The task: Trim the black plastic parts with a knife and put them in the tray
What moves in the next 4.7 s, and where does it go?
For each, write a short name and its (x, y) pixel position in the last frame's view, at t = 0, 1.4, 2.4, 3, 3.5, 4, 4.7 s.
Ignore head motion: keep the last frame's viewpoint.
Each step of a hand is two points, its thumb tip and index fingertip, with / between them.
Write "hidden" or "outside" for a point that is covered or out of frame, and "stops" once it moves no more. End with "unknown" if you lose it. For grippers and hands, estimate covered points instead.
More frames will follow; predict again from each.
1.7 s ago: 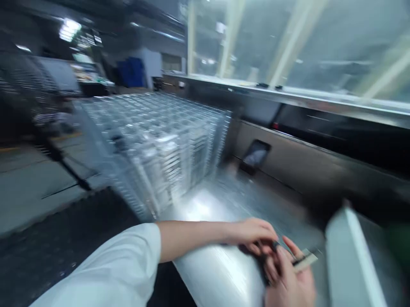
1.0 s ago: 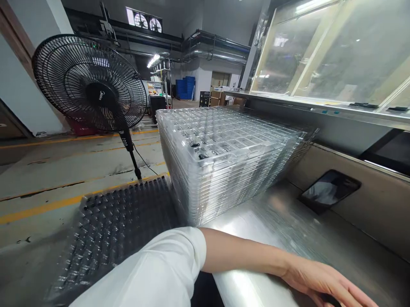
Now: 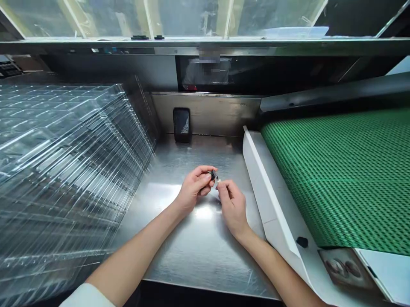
small knife with a cream handle: (218, 181) (216, 181) (215, 182) (223, 179) (230, 182) (223, 185) (238, 188)
small black plastic part: (213, 175) (212, 172) (212, 172) (214, 177) (211, 180) (203, 178) (206, 186)
small black plastic part: hidden hidden hidden hidden hidden (205, 187) (217, 187)
left hand: (215, 173)/(216, 169) (212, 172)/(216, 169) (212, 172)/(216, 168) (214, 175)/(218, 175) (214, 176)/(212, 178) (204, 172)/(202, 174) (213, 176)/(211, 180)
right hand: (220, 182)/(216, 191) (217, 185)/(216, 195) (217, 185)/(216, 194) (223, 183)/(218, 192) (221, 183)/(222, 194) (209, 188)/(211, 189) (219, 184)/(220, 184)

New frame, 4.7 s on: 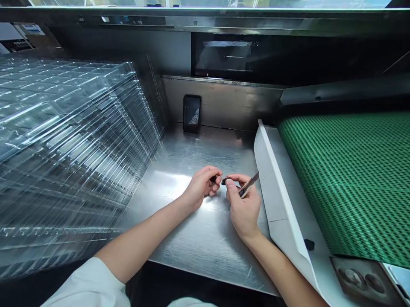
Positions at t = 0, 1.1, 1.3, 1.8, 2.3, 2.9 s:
small knife with a cream handle: (247, 185) (236, 174) (229, 176) (227, 176) stops
small black plastic part: (225, 182) (221, 167) stops
left hand: (222, 170)/(219, 174) (224, 168)/(227, 164) (225, 168)/(228, 163) (227, 169)/(230, 164) stops
right hand: (228, 179)/(228, 178) (234, 177)/(223, 177) (231, 177)/(221, 185) (228, 180)/(221, 188) stops

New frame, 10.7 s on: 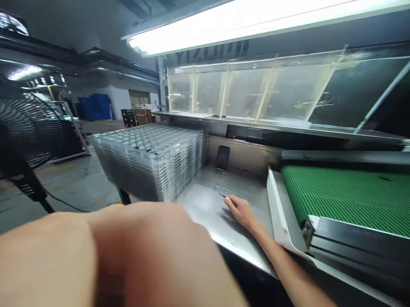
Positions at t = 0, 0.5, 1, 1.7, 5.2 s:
small knife with a cream handle: (225, 198) (227, 198) (231, 199) (239, 192) (234, 196)
right hand: (226, 199)/(227, 207) (226, 199)/(228, 206) (229, 197)/(233, 206) (237, 191)/(237, 199) (234, 196)/(233, 200)

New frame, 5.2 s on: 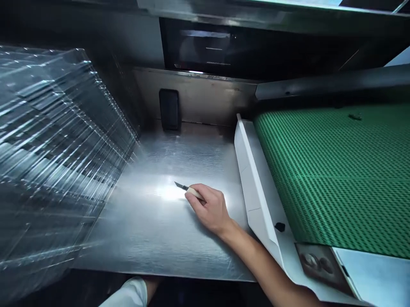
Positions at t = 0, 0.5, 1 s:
small knife with a cream handle: (190, 190) (189, 192) (180, 188)

